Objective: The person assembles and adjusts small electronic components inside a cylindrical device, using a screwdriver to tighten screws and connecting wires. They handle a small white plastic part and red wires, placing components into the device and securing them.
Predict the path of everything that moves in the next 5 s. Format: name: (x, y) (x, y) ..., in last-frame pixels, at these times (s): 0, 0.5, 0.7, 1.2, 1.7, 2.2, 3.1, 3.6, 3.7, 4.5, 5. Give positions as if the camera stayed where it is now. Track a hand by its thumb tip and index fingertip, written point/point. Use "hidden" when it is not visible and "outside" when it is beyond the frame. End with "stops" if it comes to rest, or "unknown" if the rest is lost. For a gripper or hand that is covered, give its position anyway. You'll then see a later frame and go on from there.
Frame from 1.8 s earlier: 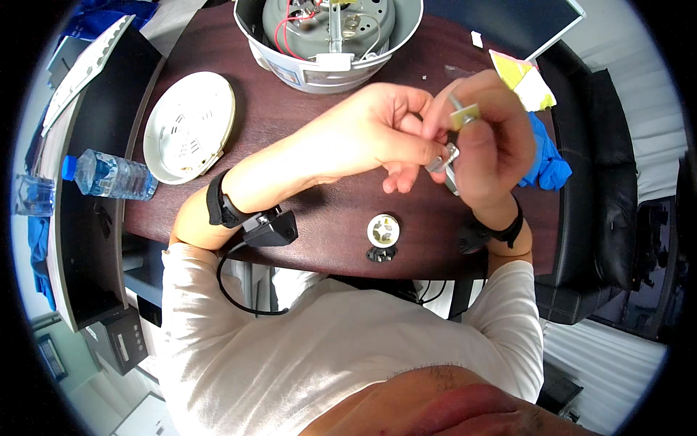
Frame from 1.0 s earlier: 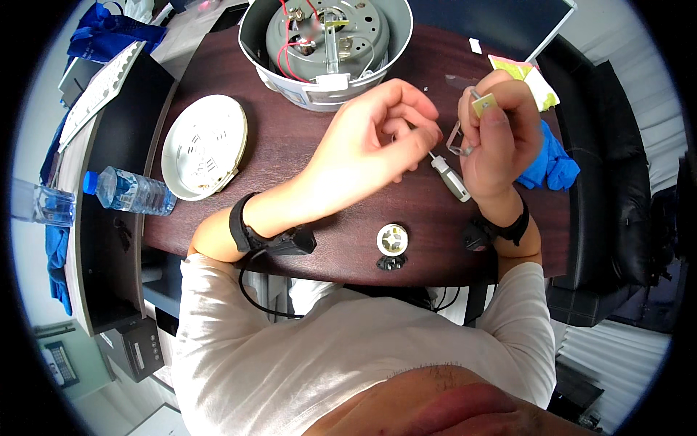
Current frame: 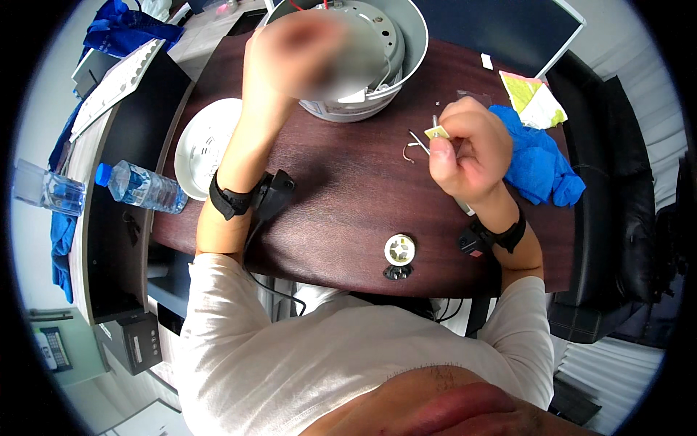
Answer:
metal bracket assembly with pin and yellow plate: (437, 132) (396, 85) (378, 75) (376, 67) (381, 66) (381, 65) (371, 61) (373, 60) (372, 61) (390, 35) (374, 32)
left hand: (335, 36)/(331, 30) (359, 34)/(353, 21) (365, 37)/(362, 23) (370, 37)/(361, 30) (371, 35)/(365, 30) (371, 35)/(364, 31) (365, 29)/(354, 26) (369, 33)/(360, 25) stops
right hand: (425, 135)/(441, 132) (394, 93)/(401, 90) (376, 84)/(382, 78) (376, 77)/(381, 68) (380, 74)/(385, 67) (380, 73)/(387, 66) (372, 70)/(381, 55) (372, 71)/(383, 58) (372, 71)/(385, 60) (401, 30)/(395, 43) (384, 24)/(383, 40)

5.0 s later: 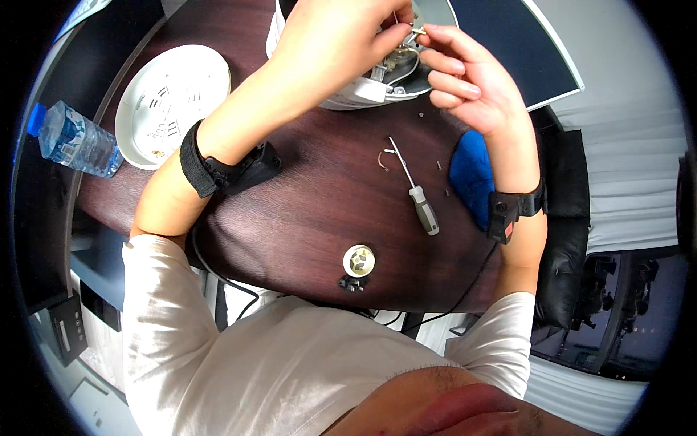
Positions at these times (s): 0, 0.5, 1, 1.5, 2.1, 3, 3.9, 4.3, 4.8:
metal bracket assembly with pin and yellow plate: (417, 31) (415, 33) (418, 30) (420, 23) (434, 8) (476, 30) (487, 54) (490, 60) (492, 62)
left hand: (408, 29)/(404, 19) (405, 28)/(413, 13) (409, 29)/(422, 15) (407, 14)/(408, 3) (415, 9)/(435, 2) (440, 37)/(446, 26) (439, 59)/(454, 47) stops
right hand: (432, 27)/(424, 43) (427, 27)/(423, 42) (430, 24)/(424, 44) (436, 18)/(432, 37) (457, 6)/(444, 15) (497, 36)/(488, 48) (506, 59)/(501, 78) (508, 64)/(503, 82) (510, 70)/(509, 88)

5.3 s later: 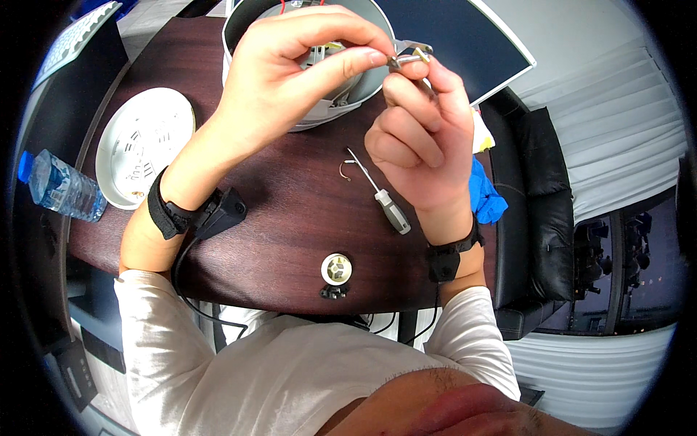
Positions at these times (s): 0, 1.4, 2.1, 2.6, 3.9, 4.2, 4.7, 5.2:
metal bracket assembly with pin and yellow plate: (414, 56) (420, 72) (397, 87) (410, 121) (365, 169) (387, 162) (407, 158) (414, 162)
left hand: (363, 59)/(371, 53) (375, 78)/(384, 67) (374, 79)/(375, 68) (381, 123)/(398, 103) (354, 174)/(352, 167) (379, 163)/(374, 158) (399, 159)/(396, 155) (403, 159)/(405, 154)

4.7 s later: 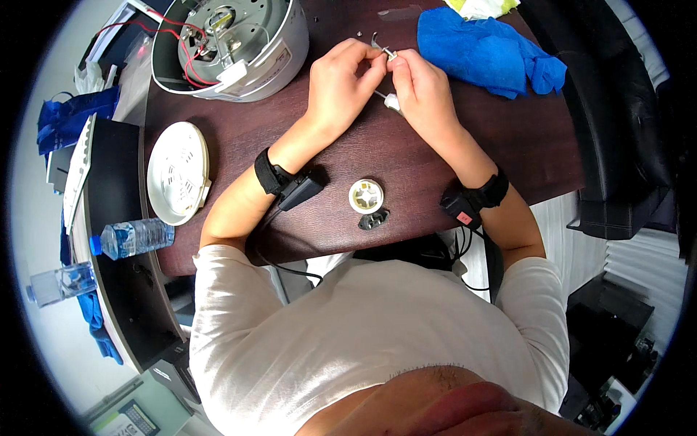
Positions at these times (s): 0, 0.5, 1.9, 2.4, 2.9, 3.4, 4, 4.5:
metal bracket assembly with pin and yellow plate: (389, 52) (394, 52) (404, 66) stops
left hand: (380, 58)/(375, 56) (383, 56)/(381, 50) (387, 66)/(393, 56) (389, 75)/(389, 70) (386, 72)/(387, 67) stops
right hand: (392, 61)/(394, 65) (404, 58)/(397, 72) (410, 72)/(411, 95) (405, 78)/(404, 93) (407, 66)/(400, 88) (410, 65)/(405, 83) (410, 66)/(403, 92) (408, 73)/(400, 82)

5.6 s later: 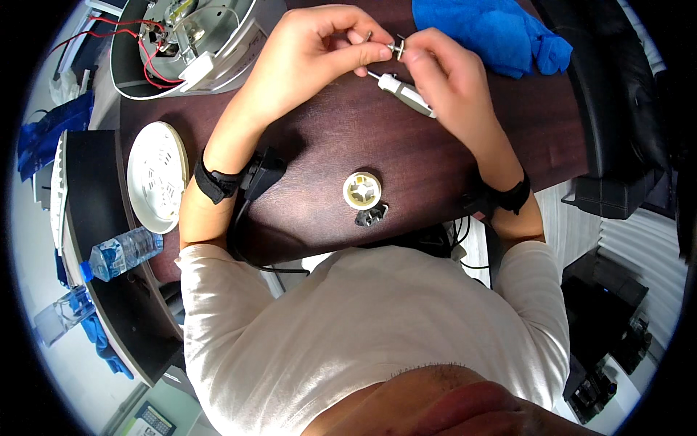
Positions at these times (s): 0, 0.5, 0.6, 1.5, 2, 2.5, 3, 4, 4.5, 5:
metal bracket assembly with pin and yellow plate: (399, 49) (397, 48) (398, 52) (318, 46) (230, 70) (215, 20) (205, 19) (199, 18) (200, 17) (210, 8)
left hand: (378, 55)/(382, 47) (376, 54)/(380, 46) (380, 57)/(384, 49) (295, 61)/(302, 50) (208, 73)/(215, 54) (156, 39)/(159, 25) (173, 28)/(176, 22) (167, 13)/(177, 37) (175, 28)/(186, 35) (209, 30)/(202, 21)
right hand: (407, 58)/(405, 62) (404, 56)/(403, 57) (402, 57)/(403, 58) (328, 61)/(333, 68) (241, 72)/(261, 99) (228, 26)/(226, 55) (229, 17)/(218, 43) (223, 23)/(229, 42) (217, 18)/(232, 34) (220, 6)/(228, 40)

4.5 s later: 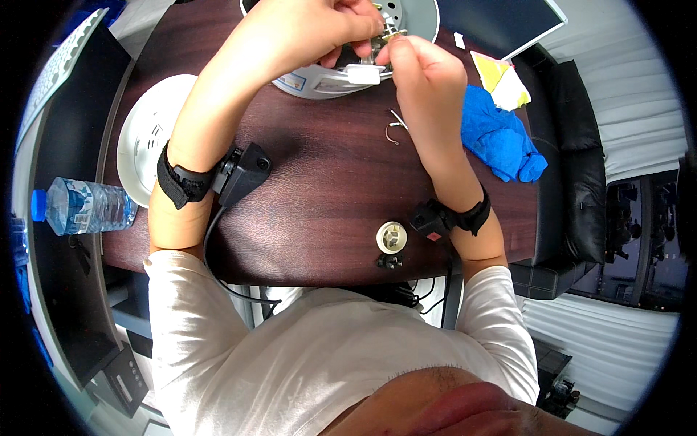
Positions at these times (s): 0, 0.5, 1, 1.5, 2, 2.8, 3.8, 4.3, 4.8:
left hand: (379, 23)/(377, 37) (388, 49)/(374, 32) (397, 45)/(376, 25) (393, 30)/(382, 28) (392, 27)/(388, 23) (391, 26)/(382, 31) (389, 44)/(382, 29) (386, 40)/(378, 31) (382, 33)/(378, 28)
right hand: (395, 44)/(384, 63) (401, 36)/(376, 63) (402, 38)/(386, 53) (406, 35)/(393, 46) (404, 35)/(406, 41) (397, 38)/(408, 52) (401, 36)/(400, 52) (399, 33)/(390, 48) (400, 29)/(380, 50)

